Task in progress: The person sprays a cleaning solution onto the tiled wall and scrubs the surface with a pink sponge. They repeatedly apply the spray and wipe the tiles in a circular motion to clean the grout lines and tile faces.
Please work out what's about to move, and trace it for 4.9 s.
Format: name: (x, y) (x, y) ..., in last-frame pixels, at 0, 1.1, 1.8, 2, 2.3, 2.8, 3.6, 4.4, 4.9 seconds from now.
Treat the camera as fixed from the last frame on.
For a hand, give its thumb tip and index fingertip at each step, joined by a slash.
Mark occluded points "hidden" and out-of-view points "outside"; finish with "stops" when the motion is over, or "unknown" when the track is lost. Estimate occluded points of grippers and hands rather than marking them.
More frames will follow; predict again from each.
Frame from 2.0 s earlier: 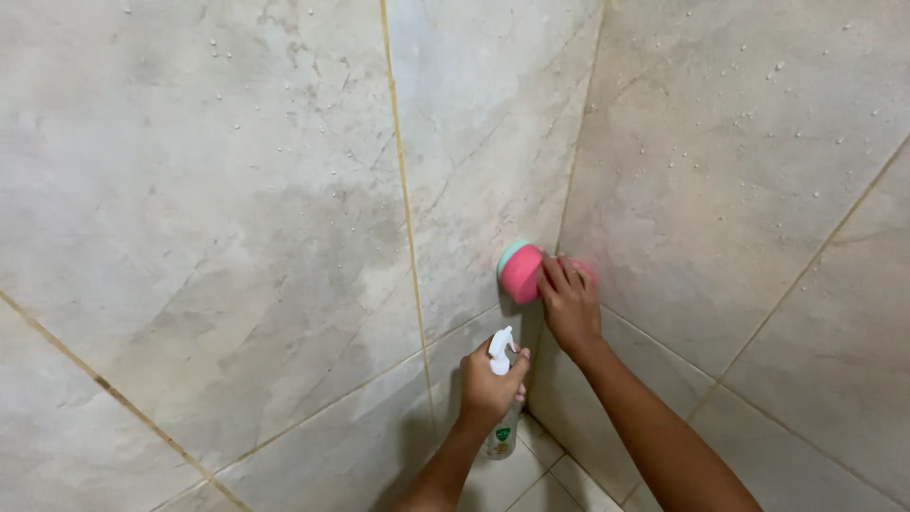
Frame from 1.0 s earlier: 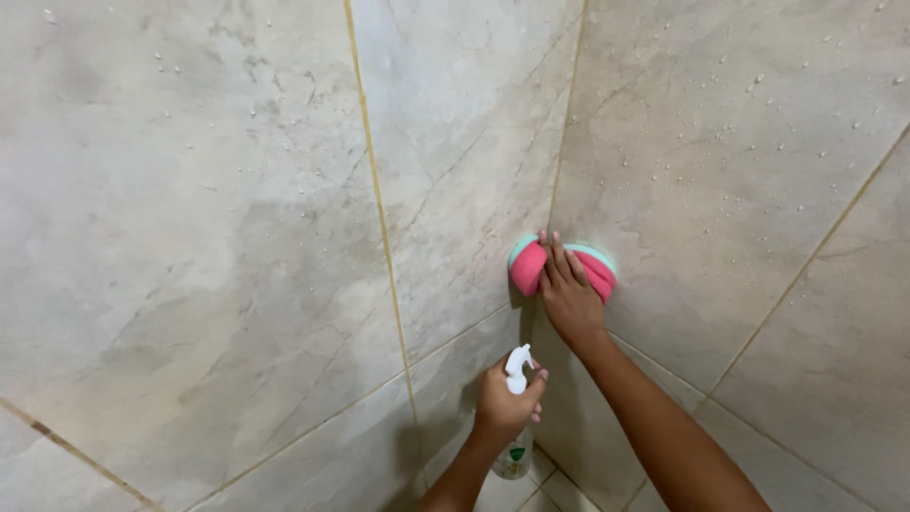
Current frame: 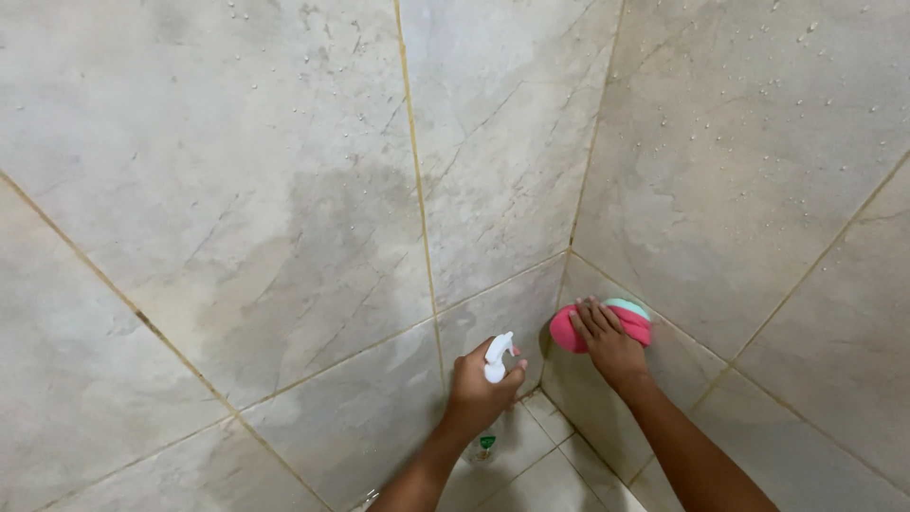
pink and mint sponge: (600, 323) (606, 319) (761, 317) (875, 337) outside outside outside outside (780, 511)
clear spray bottle with white trigger: (488, 407) (526, 376) (607, 388) (642, 398) (678, 419) (678, 457) (659, 469) (675, 474) (656, 458)
left hand: (525, 365)/(519, 357) (561, 344)/(557, 339) (645, 370)/(644, 363) (684, 383)/(682, 376) (722, 402)/(725, 394) (729, 441)/(706, 451) (700, 448)/(700, 448) (724, 459)/(716, 452) (698, 437)/(690, 431)
right hand: (591, 338)/(574, 308) (603, 337)/(575, 304) (760, 333)/(741, 294) (875, 372)/(881, 321) outside outside outside/(757, 481) outside outside/(736, 476)

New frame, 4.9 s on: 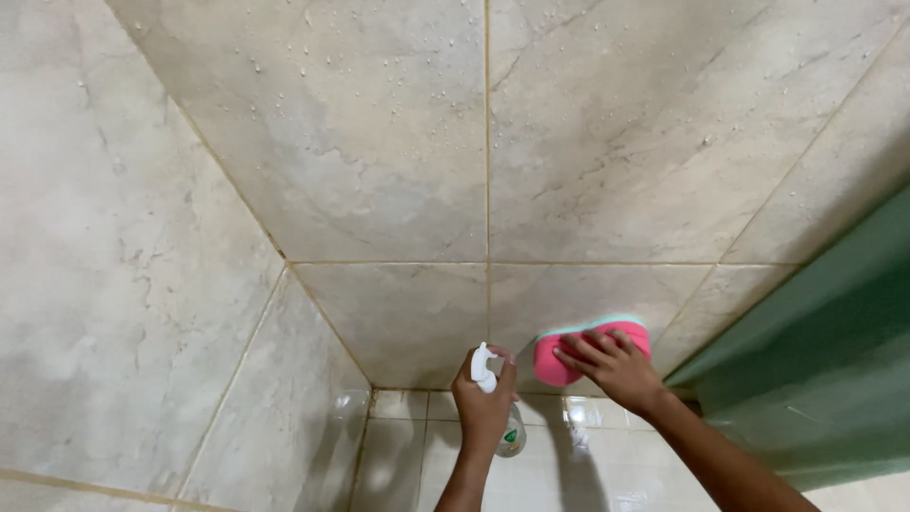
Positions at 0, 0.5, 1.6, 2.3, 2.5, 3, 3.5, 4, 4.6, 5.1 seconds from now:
pink and mint sponge: (590, 346) (584, 203) (532, 323) (589, 288) (599, 346) (685, 236) (658, 281) (643, 326) (584, 244) (547, 334)
clear spray bottle with white trigger: (499, 405) (487, 397) (474, 401) (520, 414) (525, 413) (567, 417) (574, 413) (565, 408) (500, 395) (461, 388)
left hand: (513, 358)/(505, 356) (498, 348)/(490, 350) (481, 357)/(471, 350) (537, 372)/(523, 360) (541, 373)/(527, 356) (590, 383)/(581, 367) (595, 374)/(585, 368) (582, 366)/(573, 363) (510, 343)/(503, 347) (457, 339)/(452, 338)
right hand: (595, 371)/(553, 345) (594, 239)/(597, 195) (540, 344)/(503, 324) (591, 311)/(568, 294) (604, 370)/(570, 349) (690, 252)/(679, 229) (650, 310)/(646, 280) (648, 348)/(614, 320) (583, 270)/(577, 240) (552, 356)/(516, 334)

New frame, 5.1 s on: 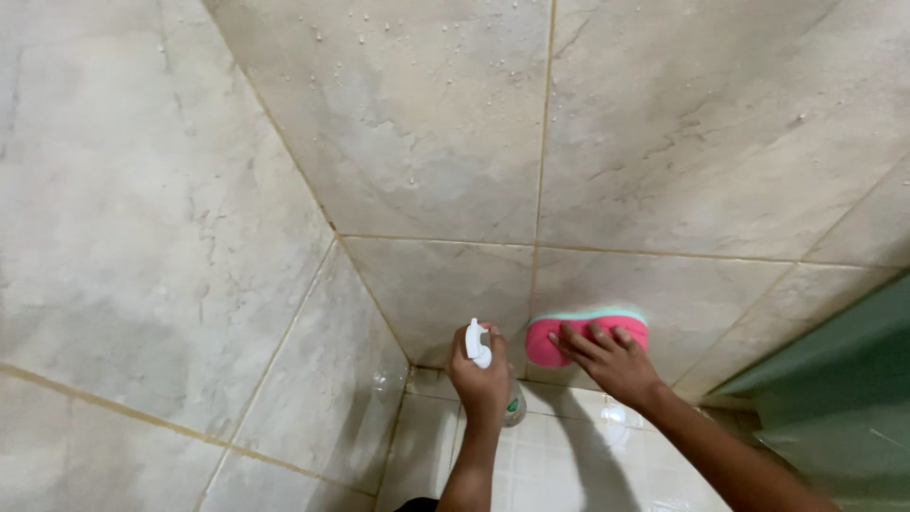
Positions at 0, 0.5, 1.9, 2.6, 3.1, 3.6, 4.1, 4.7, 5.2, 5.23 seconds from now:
pink and mint sponge: (586, 334) (534, 190) (467, 285) (600, 243) (701, 213) (651, 328) (742, 275) (706, 319) (735, 267) (737, 259)
clear spray bottle with white trigger: (498, 378) (489, 381) (443, 371) (509, 387) (571, 396) (565, 397) (580, 400) (586, 403) stops
left hand: (496, 330)/(491, 329) (490, 324)/(488, 328) (429, 330)/(425, 321) (512, 347)/(510, 339) (593, 357)/(589, 359) (584, 357)/(576, 357) (601, 362)/(597, 358) (609, 367)/(605, 363) (601, 367)/(597, 367) (600, 367)/(594, 369)
right hand: (590, 357)/(554, 332) (555, 225)/(542, 186) (470, 312)/(443, 284) (627, 263)/(593, 236) (711, 245)/(702, 212) (663, 355)/(628, 329) (763, 289)/(730, 272) (714, 354)/(678, 322) (741, 296)/(747, 266) (742, 290)/(748, 261)

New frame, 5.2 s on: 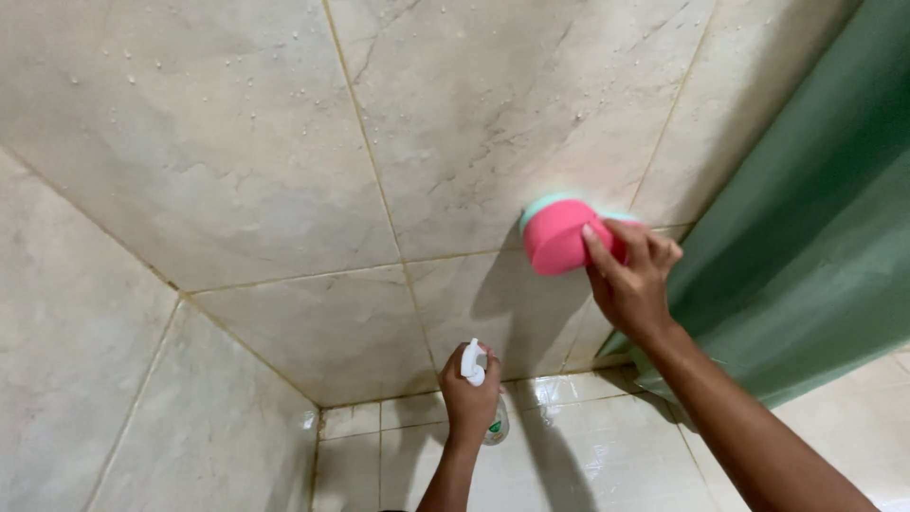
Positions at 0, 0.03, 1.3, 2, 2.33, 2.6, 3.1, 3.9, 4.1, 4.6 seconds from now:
pink and mint sponge: (576, 236) (575, 229) (511, 231) (501, 325) (468, 242) (443, 282) (481, 311) (475, 201) (425, 217) (312, 292)
clear spray bottle with white trigger: (485, 397) (486, 397) (454, 395) (445, 393) (439, 394) (433, 394) (433, 394) (449, 402) (443, 408) (365, 454)
left hand: (493, 353)/(490, 354) (492, 353)/(487, 356) (456, 348)/(452, 354) (439, 356)/(430, 345) (431, 351)/(427, 347) (422, 351)/(417, 348) (423, 352)/(417, 346) (439, 361)/(434, 353) (431, 368)/(423, 360) (348, 412)/(336, 403)
right hand: (588, 259)/(582, 233) (586, 255)/(581, 229) (522, 251)/(510, 229) (511, 341)/(475, 326) (484, 267)/(463, 242) (454, 300)/(415, 284) (493, 328)/(453, 313) (482, 237)/(464, 200) (435, 244)/(411, 217) (317, 314)/(274, 293)

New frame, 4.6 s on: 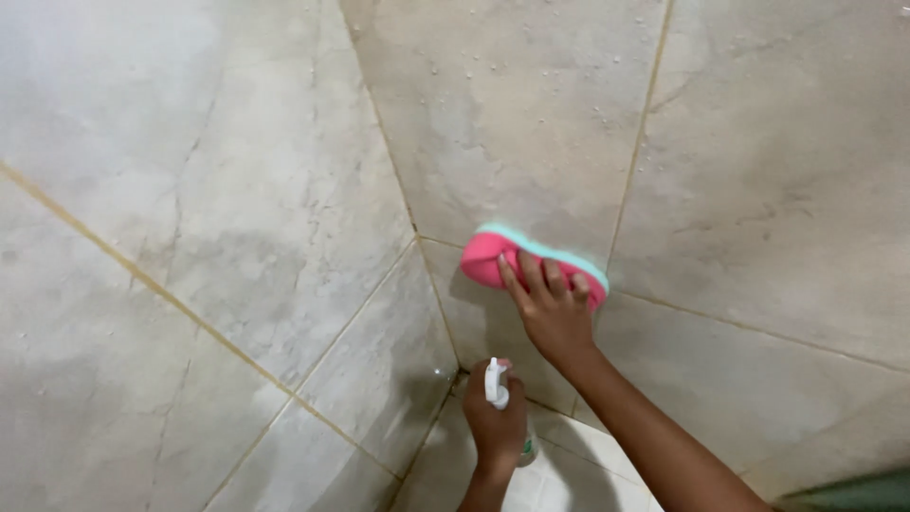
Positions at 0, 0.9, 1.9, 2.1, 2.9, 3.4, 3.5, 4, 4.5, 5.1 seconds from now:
pink and mint sponge: (533, 266) (523, 257) (540, 209) (600, 218) outside outside outside outside outside outside
clear spray bottle with white trigger: (510, 418) (463, 419) (458, 434) (461, 447) (674, 445) (724, 463) (720, 455) (788, 244) (690, 245) (595, 300)
left hand: (510, 376)/(504, 364) (469, 371)/(463, 365) (468, 401)/(461, 384) (479, 403)/(471, 387) (712, 399)/(709, 389) (768, 400)/(764, 387) (770, 387)/(764, 376) outside/(842, 123) (802, 176)/(752, 140) (663, 258)/(646, 233)
right hand: (526, 286)/(507, 254) (528, 280)/(491, 251) (568, 249)/(497, 208) (636, 267)/(558, 214) outside outside outside outside outside (890, 150)/(886, 108)

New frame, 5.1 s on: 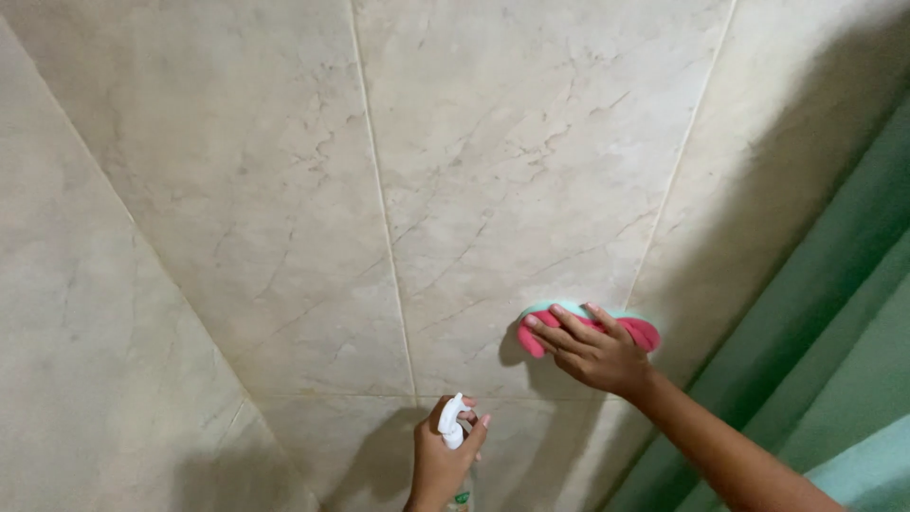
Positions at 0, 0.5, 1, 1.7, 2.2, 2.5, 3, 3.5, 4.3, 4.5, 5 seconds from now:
pink and mint sponge: (586, 329) (595, 326) (599, 324) (700, 170) (582, 334) (580, 345) (654, 183) (566, 301) (548, 291) (553, 295) (539, 309)
clear spray bottle with white trigger: (458, 459) (490, 476) (517, 476) (551, 422) (506, 443) (514, 449) (510, 437) (495, 437) (481, 370) (483, 370) (477, 388)
left hand: (486, 419)/(474, 406) (517, 434)/(506, 422) (538, 424)/(529, 411) (572, 362)/(559, 376) (522, 383)/(521, 380) (530, 389)/(528, 379) (532, 371)/(525, 394) (488, 377)/(493, 373) (433, 316)/(442, 302) (428, 335)/(441, 298) (457, 350)/(436, 323)
right hand: (554, 346)/(542, 332) (563, 350)/(541, 329) (583, 338)/(572, 320) (688, 209)/(728, 150) (574, 354)/(554, 331) (575, 364)/(547, 341) (649, 220)/(661, 176) (558, 328)/(545, 300) (532, 379)/(533, 287) (531, 381)/(537, 291) (528, 393)/(525, 307)

